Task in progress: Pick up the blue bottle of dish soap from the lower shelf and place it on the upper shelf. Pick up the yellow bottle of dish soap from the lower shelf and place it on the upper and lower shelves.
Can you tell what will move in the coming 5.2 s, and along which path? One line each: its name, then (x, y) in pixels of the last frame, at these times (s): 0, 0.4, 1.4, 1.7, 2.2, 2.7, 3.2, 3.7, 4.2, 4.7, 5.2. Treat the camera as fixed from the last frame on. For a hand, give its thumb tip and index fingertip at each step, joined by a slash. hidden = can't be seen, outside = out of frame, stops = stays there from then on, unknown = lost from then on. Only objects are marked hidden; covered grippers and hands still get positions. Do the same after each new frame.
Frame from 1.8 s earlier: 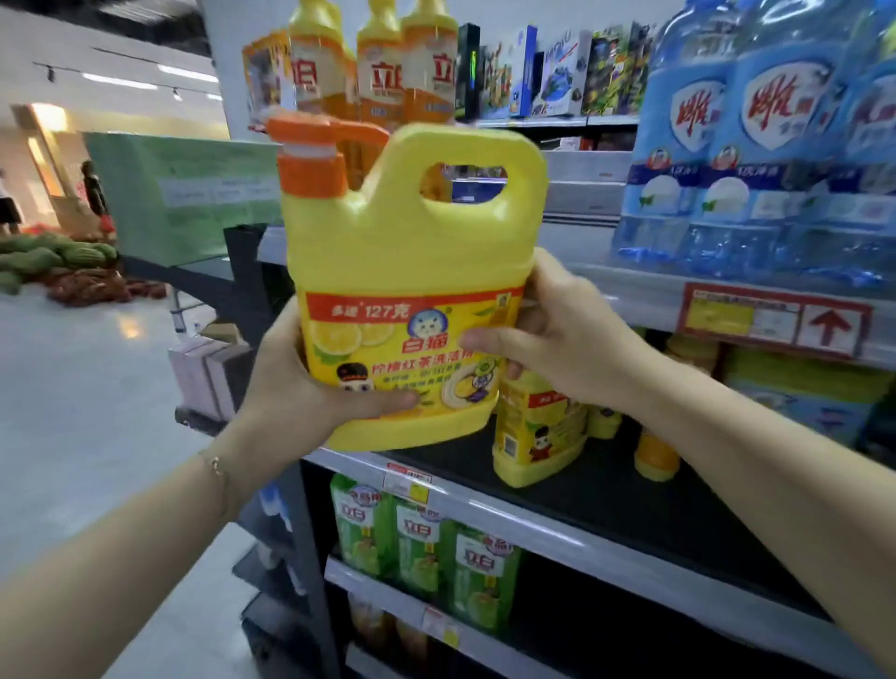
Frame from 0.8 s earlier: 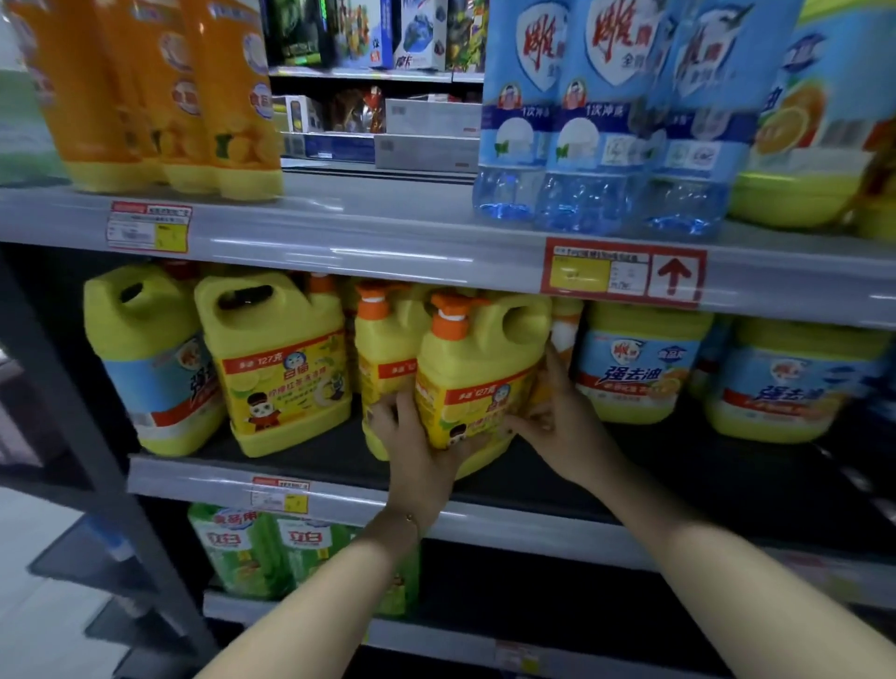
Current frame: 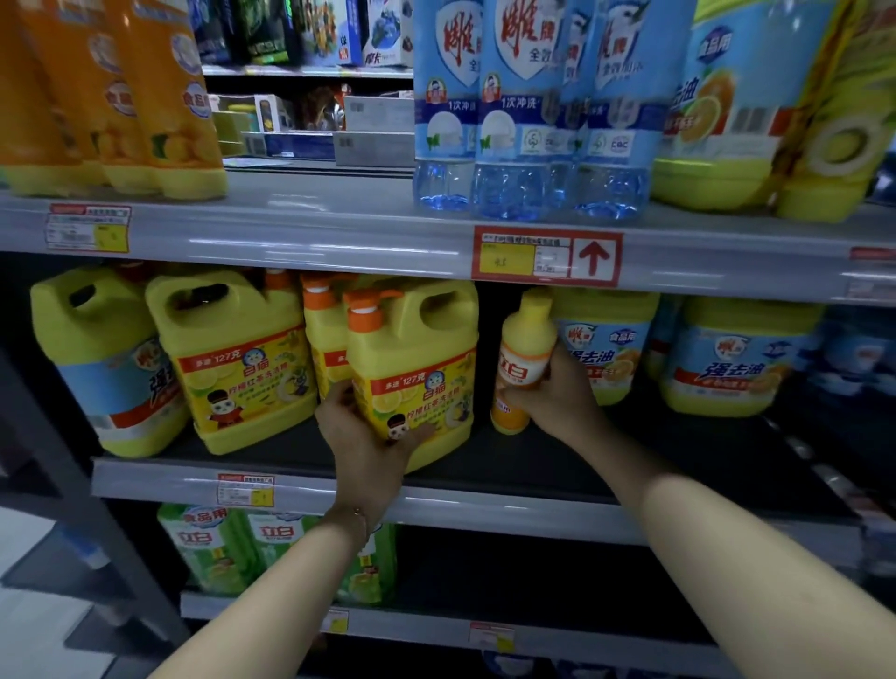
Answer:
slim orange dish soap bottle: (522, 364) (495, 382) outside outside (249, 41) (250, 53) stops
yellow pump jug with blue label: (109, 361) (109, 361) (109, 361) (109, 361) (109, 361) (109, 361) (102, 362) (3, 393) (70, 486) (549, 423) (712, 396)
left hand: (436, 422)/(379, 380) (475, 450)/(434, 390) (60, 15)/outside (195, 34)/outside (137, 107)/(112, 83) (60, 235)/(47, 252) (153, 366)/(83, 352) (64, 382)/(12, 361) (38, 547)/(70, 451) (536, 486)/(508, 401) (671, 434)/(656, 358)
right hand: (498, 394)/(513, 345) (473, 434)/(480, 359) outside outside (231, 53)/(267, 61) (230, 31)/(253, 33) (101, 341)/(126, 337) (148, 385)/(158, 378) (147, 508)/(192, 442) (583, 468)/(601, 425) (730, 427)/(733, 377)

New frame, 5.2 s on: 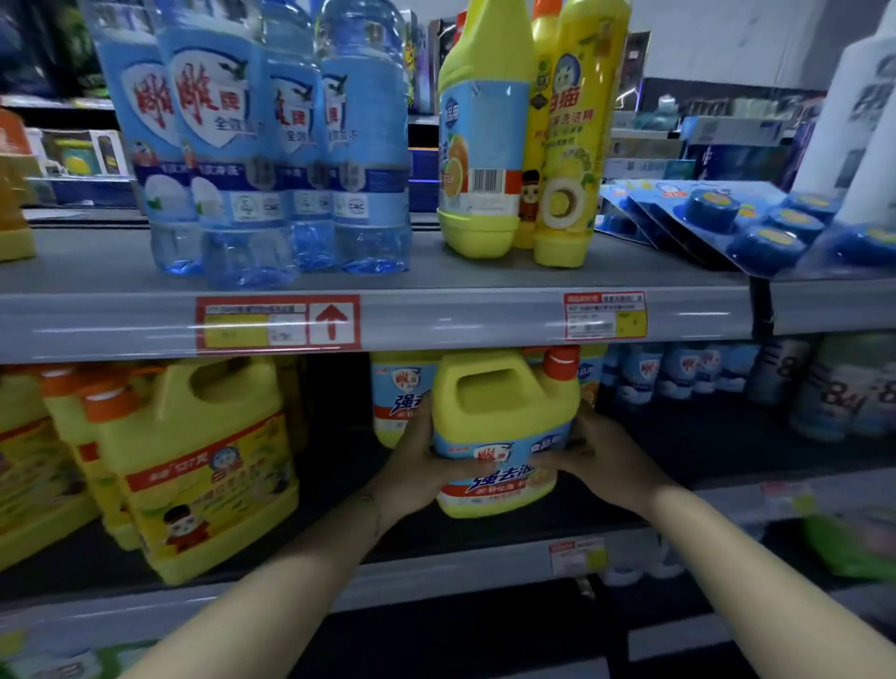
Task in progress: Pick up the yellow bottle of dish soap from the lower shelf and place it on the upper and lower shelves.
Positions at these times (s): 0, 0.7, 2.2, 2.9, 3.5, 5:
yellow pump jug with blue label: (501, 434) (541, 407) (533, 413) stops
yellow pump jug with blue label: (484, 129) (484, 129) (486, 133) (488, 135) (561, 38) (416, 419)
left hand: (481, 473)/(466, 397) (523, 433)/(511, 385) (360, 236)/(358, 236) (295, 258)/(290, 264) (350, 221)/(337, 218) (413, 444)/(374, 391)
right hand: (530, 457)/(531, 407) (529, 430)/(537, 409) (449, 128)/(521, 88) (415, 164)/(523, 75) (483, 26)/outside (444, 428)/(464, 400)

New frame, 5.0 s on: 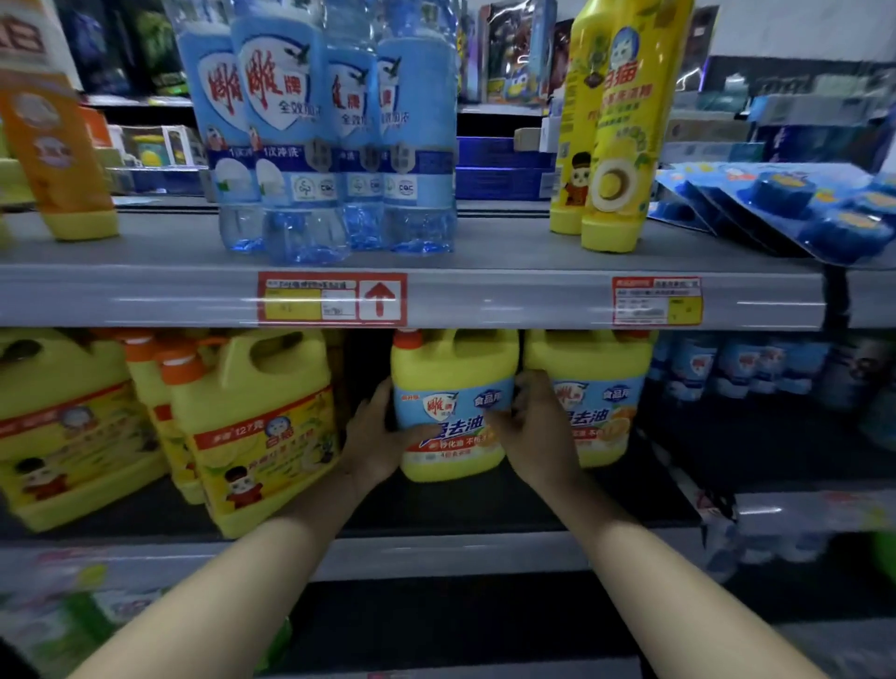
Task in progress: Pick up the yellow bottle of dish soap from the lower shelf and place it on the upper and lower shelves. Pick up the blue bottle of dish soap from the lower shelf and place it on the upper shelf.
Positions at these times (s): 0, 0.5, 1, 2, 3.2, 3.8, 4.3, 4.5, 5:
yellow pump jug with yellow lemon label: (70, 427) (70, 427) (70, 427) outside outside stops
yellow pump jug with blue label: (454, 403) (471, 390) (469, 401) stops
clear blue dish soap bottle: hidden hidden hidden hidden outside outside outside (431, 53) (414, 94)
left hand: (450, 425)/(414, 372) (443, 442)/(422, 411) (105, 514)/(124, 501) (38, 404)/(52, 385) outside outside (170, 28)/outside (212, 142)/(223, 128) (159, 181)/(169, 166)
right hand: (482, 412)/(502, 386) (442, 435)/(449, 413) (123, 542)/(107, 527) outside outside outside (274, 15)/outside (340, 42)/(397, 8) (338, 108)/(407, 60)

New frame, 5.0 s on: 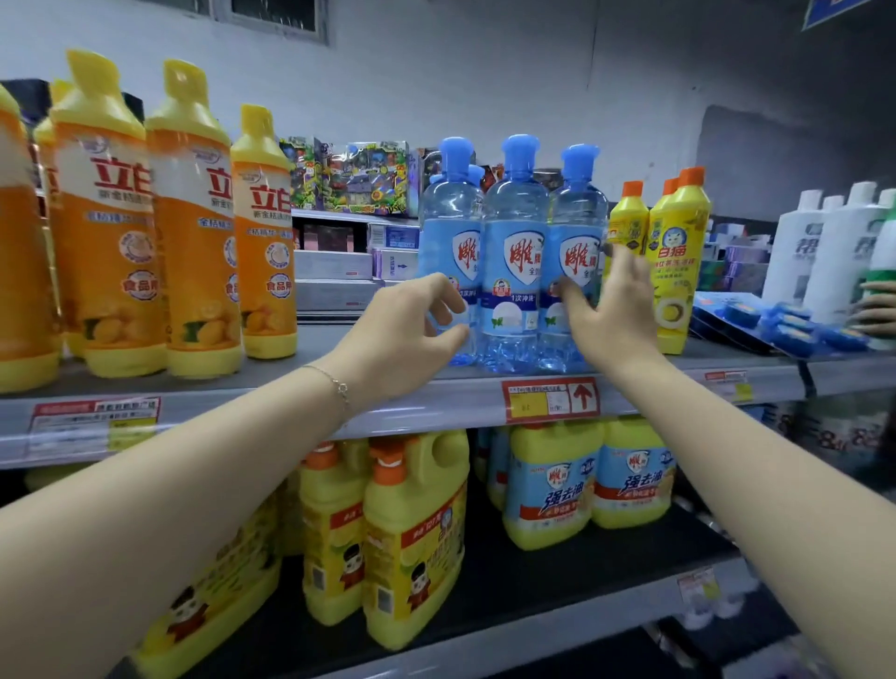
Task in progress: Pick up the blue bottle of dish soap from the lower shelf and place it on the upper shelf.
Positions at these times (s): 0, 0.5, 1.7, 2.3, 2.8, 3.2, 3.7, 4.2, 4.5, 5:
yellow pump jug with yellow lemon label: (416, 535) (416, 535) (416, 535) (416, 535) (416, 535) (419, 506) (286, 551) (85, 583) (58, 592) (63, 589)
yellow pump jug with yellow lemon label: (213, 595) (213, 595) (87, 541) stops
yellow pump jug with yellow lemon label: (333, 532) (333, 532) (333, 532) (339, 503) (292, 508) (294, 507) (294, 507) (294, 507) (294, 507) (286, 508)
clear blue dish soap bottle: (574, 259) (567, 287) stops
left hand: (469, 321)/(463, 309) (242, 514)/(243, 496) (54, 585)/outside (358, 563)/(326, 512) (253, 559)/(218, 520) (433, 564)/(385, 518) (267, 606)/(223, 531) (79, 655)/outside (94, 669)/(76, 623) (327, 597)/(250, 530)
right hand: (563, 273)/(598, 246) (262, 542)/(266, 531) (132, 617)/(176, 538) (332, 579)/(322, 583) (317, 602)/(317, 596) (410, 556)/(410, 555) (305, 593)/(328, 541) (130, 638)/(174, 568) (207, 608)/(236, 545) (322, 521)/(340, 507)

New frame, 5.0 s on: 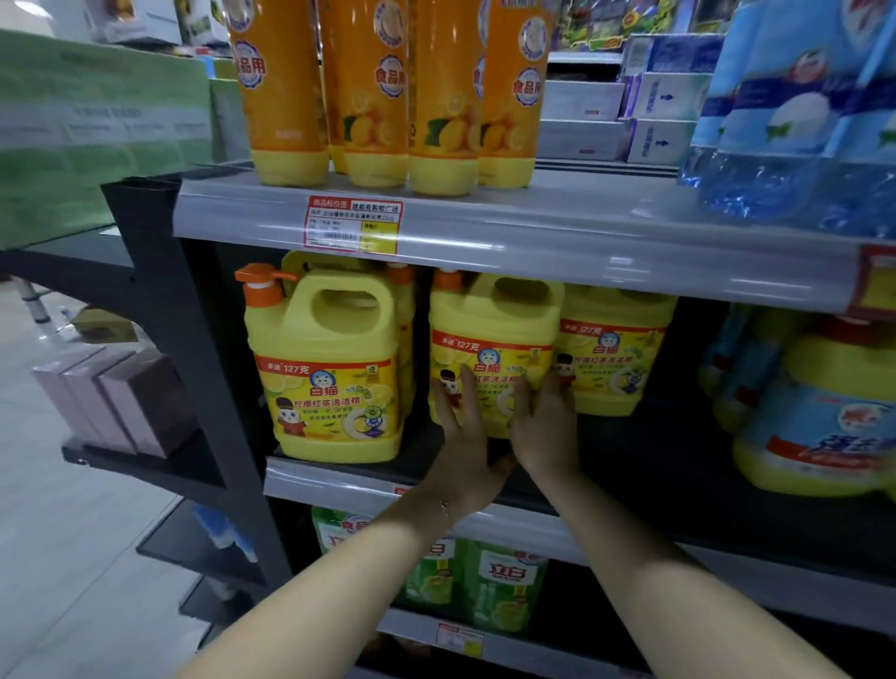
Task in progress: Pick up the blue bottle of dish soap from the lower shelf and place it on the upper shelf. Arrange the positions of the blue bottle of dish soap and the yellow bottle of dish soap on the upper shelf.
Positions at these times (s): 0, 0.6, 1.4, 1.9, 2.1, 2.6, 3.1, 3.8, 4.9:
yellow pump jug with yellow lemon label: (329, 364) (329, 365) (602, 389) (600, 370) (597, 369) (590, 388) stops
clear blue dish soap bottle: (791, 105) (791, 105) (791, 105) (791, 105) (791, 105) (791, 105) (791, 105) outside outside
left hand: (517, 445)/(459, 364) (339, 464)/(338, 434) (559, 438)/(542, 420) (574, 433)/(556, 402) (540, 414)/(527, 401) (648, 363)/(655, 335) outside outside outside/(889, 4)
right hand: (522, 377)/(539, 370) (325, 442)/(386, 377) (602, 452)/(654, 392) (608, 416)/(658, 358) (607, 419)/(649, 373) (671, 372)/(687, 370) outside outside outside

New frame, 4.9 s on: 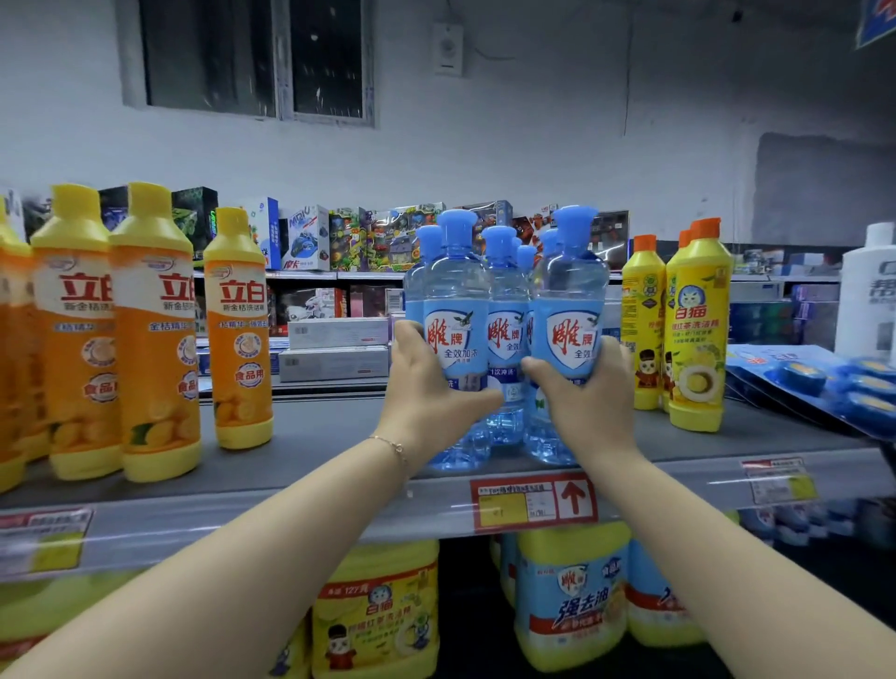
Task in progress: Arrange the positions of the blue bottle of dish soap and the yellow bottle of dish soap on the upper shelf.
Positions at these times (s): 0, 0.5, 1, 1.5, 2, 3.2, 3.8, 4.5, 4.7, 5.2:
clear blue dish soap bottle: (567, 336) (632, 335) (636, 329) stops
clear blue dish soap bottle: (456, 339) (334, 338) stops
clear blue dish soap bottle: (423, 294) (423, 294) (423, 294) (434, 334) (429, 332) (432, 333) (430, 334) (443, 334) (440, 334) (438, 297)
clear blue dish soap bottle: hidden (556, 332) (556, 332) (554, 329) (569, 327) (546, 326) (561, 305) stops
left hand: (499, 391)/(443, 340) (375, 388)/(321, 326) (451, 380)/(428, 289) (466, 386)/(418, 321) (459, 385)/(414, 324) (462, 385)/(418, 328) (464, 377)/(418, 333) (463, 383)/(429, 352) (454, 391)/(426, 352) (479, 373)/(464, 305)
right hand: (526, 357)/(561, 345) (594, 349)/(643, 338) (554, 350)/(590, 295) (524, 374)/(568, 340) (538, 362)/(594, 332) (531, 316)/(560, 340) (484, 337)/(534, 313) (495, 354)/(546, 311) (482, 357)/(530, 312) (604, 360)/(633, 309)

